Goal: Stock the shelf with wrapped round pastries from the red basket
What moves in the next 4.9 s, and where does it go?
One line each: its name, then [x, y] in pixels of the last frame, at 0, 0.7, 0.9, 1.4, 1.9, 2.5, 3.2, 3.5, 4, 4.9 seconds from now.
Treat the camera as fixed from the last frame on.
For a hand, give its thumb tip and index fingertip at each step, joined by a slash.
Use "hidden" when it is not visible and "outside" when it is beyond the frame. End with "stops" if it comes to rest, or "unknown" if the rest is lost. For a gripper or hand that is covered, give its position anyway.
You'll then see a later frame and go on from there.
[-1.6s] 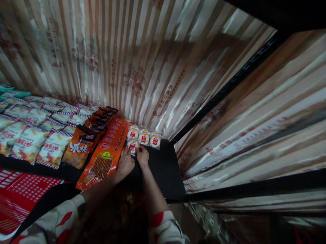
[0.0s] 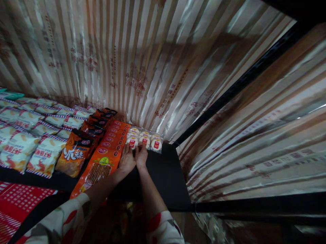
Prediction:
left hand: [132, 156]/[131, 146] [132, 157]/[132, 147] [132, 157]/[132, 147] [133, 159]/[134, 152] [131, 171]/[133, 167] [126, 195]/[129, 188] [111, 225]/[117, 219] [93, 231]/[98, 227] [92, 231]/[86, 233] [88, 233]/[91, 227]
right hand: [138, 147]/[138, 144] [138, 151]/[136, 147] [138, 151]/[136, 147] [138, 154]/[135, 151] [136, 167]/[131, 163] [133, 188]/[127, 183] [119, 219]/[112, 212] [104, 227]/[97, 225] [98, 234]/[93, 234] [98, 234]/[98, 228]

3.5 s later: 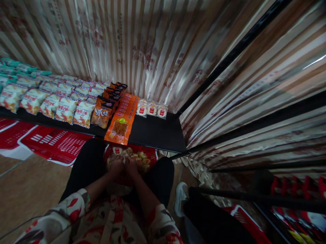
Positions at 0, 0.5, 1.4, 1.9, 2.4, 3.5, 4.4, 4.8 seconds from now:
wrapped round white pastry with red label: hidden hidden [122, 161] [125, 164] [130, 162] [142, 152] [146, 144] [147, 140]
left hand: [122, 161]/[124, 160] [121, 162]/[117, 164] [118, 163]/[119, 161] [120, 163]/[122, 163] [125, 163]/[127, 160] [137, 153]/[137, 150] [140, 145]/[141, 142] [141, 141]/[142, 138]
right hand: [128, 160]/[124, 159] [124, 164]/[121, 164] [125, 164]/[124, 162] [132, 161]/[129, 160] [137, 160]/[134, 158] [149, 152]/[148, 150] [153, 144]/[152, 142] [153, 141]/[151, 139]

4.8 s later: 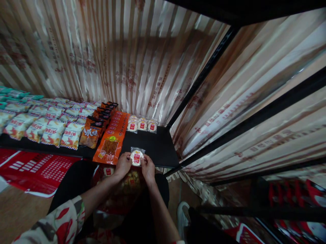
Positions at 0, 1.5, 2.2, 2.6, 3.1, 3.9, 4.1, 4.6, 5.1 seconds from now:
wrapped round white pastry with red label: [137, 157] [140, 146] [140, 144] [141, 142] [142, 140] [142, 137] [143, 136] [144, 134] [144, 131]
left hand: [130, 159]/[132, 156] [134, 148]/[135, 145] [136, 145]/[137, 142] [137, 143]/[137, 140] [137, 141]/[137, 138] [138, 139]/[139, 136] [138, 138]/[139, 135] [139, 136]/[140, 134] [140, 134]/[141, 131]
right hand: [142, 158]/[141, 155] [145, 148]/[144, 145] [146, 145]/[145, 143] [147, 143]/[146, 140] [147, 140]/[146, 138] [148, 137]/[147, 136] [148, 136]/[148, 135] [148, 134]/[148, 133] [148, 131]/[148, 130]

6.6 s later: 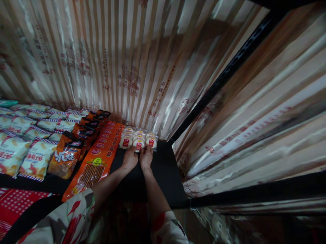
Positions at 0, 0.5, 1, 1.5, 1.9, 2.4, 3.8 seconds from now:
left hand: [134, 154]/[138, 148] [134, 155]/[138, 150] [135, 161]/[137, 158] [132, 173]/[134, 171] [126, 186]/[128, 183] [112, 207]/[116, 204] outside/[92, 243]
right hand: [143, 149]/[144, 146] [143, 151]/[144, 147] [139, 161]/[136, 157] [135, 175]/[131, 170] [130, 187]/[126, 181] [118, 206]/[114, 200] [97, 234]/[97, 227]

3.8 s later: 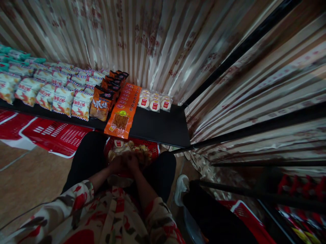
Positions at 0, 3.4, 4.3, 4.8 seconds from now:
left hand: [124, 163]/[125, 161] [127, 156]/[127, 153] [130, 156]/[131, 152] [135, 155]/[131, 153]
right hand: [128, 157]/[127, 154] [131, 158]/[136, 154] [134, 159]/[136, 154] [139, 157]/[141, 155]

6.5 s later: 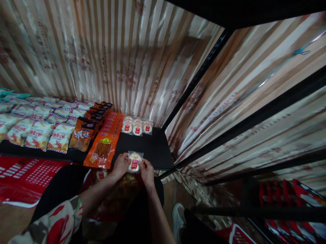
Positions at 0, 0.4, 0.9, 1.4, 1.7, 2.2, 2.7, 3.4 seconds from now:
wrapped round white pastry with red label: [134, 163] [140, 156] [146, 149] [150, 143] [150, 140] [151, 135] [150, 133] [149, 133]
left hand: [129, 159]/[129, 156] [133, 155]/[134, 151] [140, 148]/[142, 144] [145, 143]/[145, 138] [145, 142]/[147, 138] [147, 141]/[149, 136] stops
right hand: [140, 161]/[139, 160] [145, 156]/[145, 154] [152, 149]/[151, 148] [154, 143]/[153, 142] [155, 140]/[154, 139] [156, 136]/[155, 135] [154, 133]/[153, 132] [152, 133]/[153, 131]

